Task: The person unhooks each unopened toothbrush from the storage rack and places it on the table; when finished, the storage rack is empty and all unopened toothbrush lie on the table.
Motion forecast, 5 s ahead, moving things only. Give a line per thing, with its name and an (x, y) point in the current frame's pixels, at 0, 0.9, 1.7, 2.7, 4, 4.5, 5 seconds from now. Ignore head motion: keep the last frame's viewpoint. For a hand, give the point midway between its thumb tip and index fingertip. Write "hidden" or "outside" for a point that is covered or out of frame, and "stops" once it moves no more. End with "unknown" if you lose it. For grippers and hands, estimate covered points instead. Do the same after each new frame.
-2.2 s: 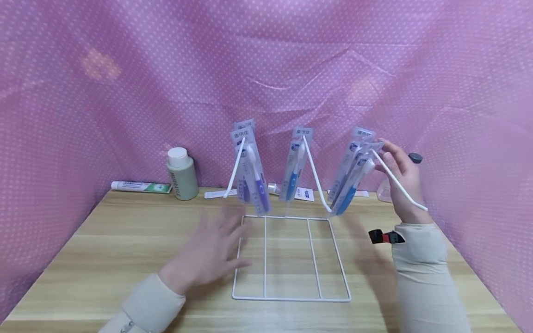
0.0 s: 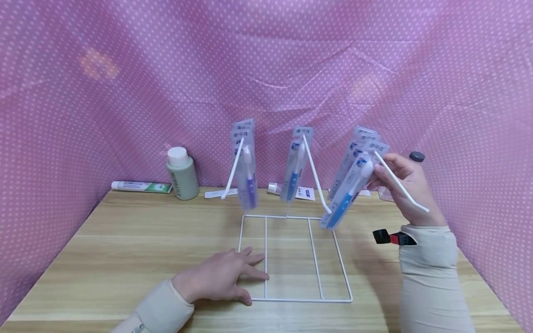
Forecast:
packaged blue toothbrush: (354, 187) (369, 204) (386, 237) hidden (381, 255) stops
right hand: (367, 166) (381, 184) (404, 207) unknown

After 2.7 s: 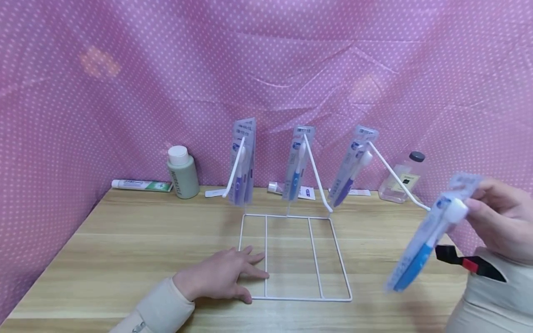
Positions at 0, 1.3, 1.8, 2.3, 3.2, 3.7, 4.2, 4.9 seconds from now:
packaged purple toothbrush: (351, 170) (351, 170) (351, 170) (351, 170) (351, 170) (351, 170) (350, 172) (358, 179)

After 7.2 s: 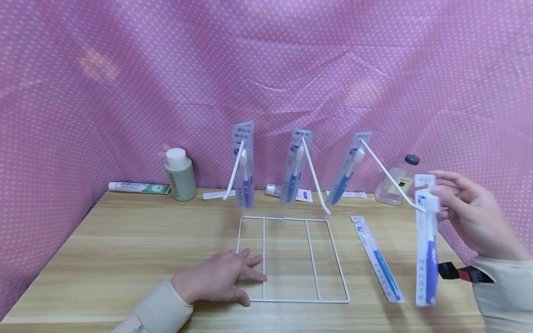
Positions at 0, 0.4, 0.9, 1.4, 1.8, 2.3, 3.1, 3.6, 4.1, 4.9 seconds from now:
packaged purple toothbrush: (427, 240) (397, 242) (392, 251) (391, 255) (388, 256) (383, 258) stops
packaged blue toothbrush: (349, 170) (349, 170) (349, 170) (349, 170) (349, 170) (349, 170) (348, 170) (351, 181) (362, 200) (393, 253)
right hand: (426, 185) (381, 201) (372, 216) (370, 218) (369, 216) (371, 149) (366, 137) (365, 147) (378, 164) (413, 207)

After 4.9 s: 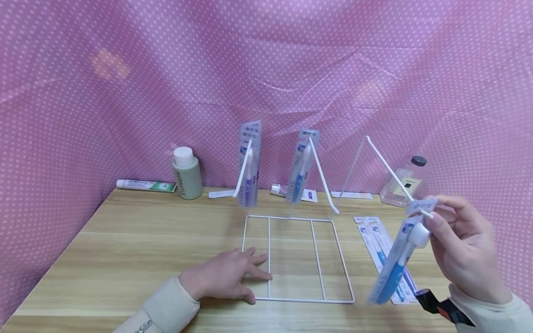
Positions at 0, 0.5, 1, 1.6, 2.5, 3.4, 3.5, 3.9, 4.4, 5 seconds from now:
packaged blue toothbrush: (403, 253) (431, 264) (437, 248) (417, 240) (408, 254) (403, 264) stops
right hand: (421, 208) (446, 207) (432, 186) (401, 193) (386, 218) (363, 186) (352, 185) (324, 155) (318, 129) (310, 137)

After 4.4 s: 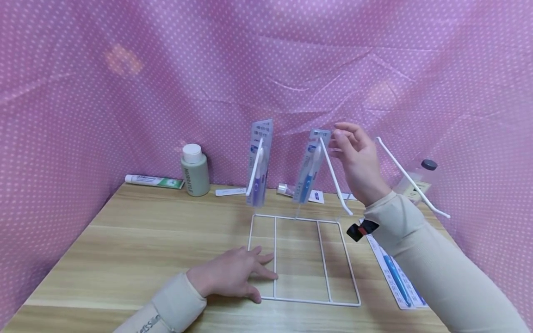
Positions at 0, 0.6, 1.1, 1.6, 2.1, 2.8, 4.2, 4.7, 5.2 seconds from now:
packaged blue toothbrush: (311, 168) (310, 173) (314, 194) (325, 227) (336, 252) (378, 298) (434, 254) hidden hidden
right hand: (329, 130) (322, 137) (328, 157) (334, 182) (343, 197) (374, 241) (419, 211) unknown

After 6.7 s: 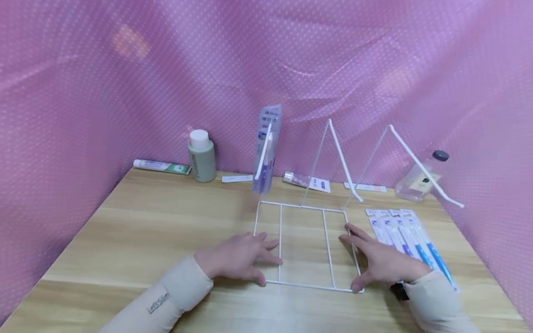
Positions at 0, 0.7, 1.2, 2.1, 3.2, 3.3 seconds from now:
packaged purple toothbrush: (265, 155) (265, 155) (270, 156) (257, 216) (210, 219) (209, 222)
left hand: (270, 274) (249, 135) (261, 119) (247, 170) (206, 168) (207, 174)

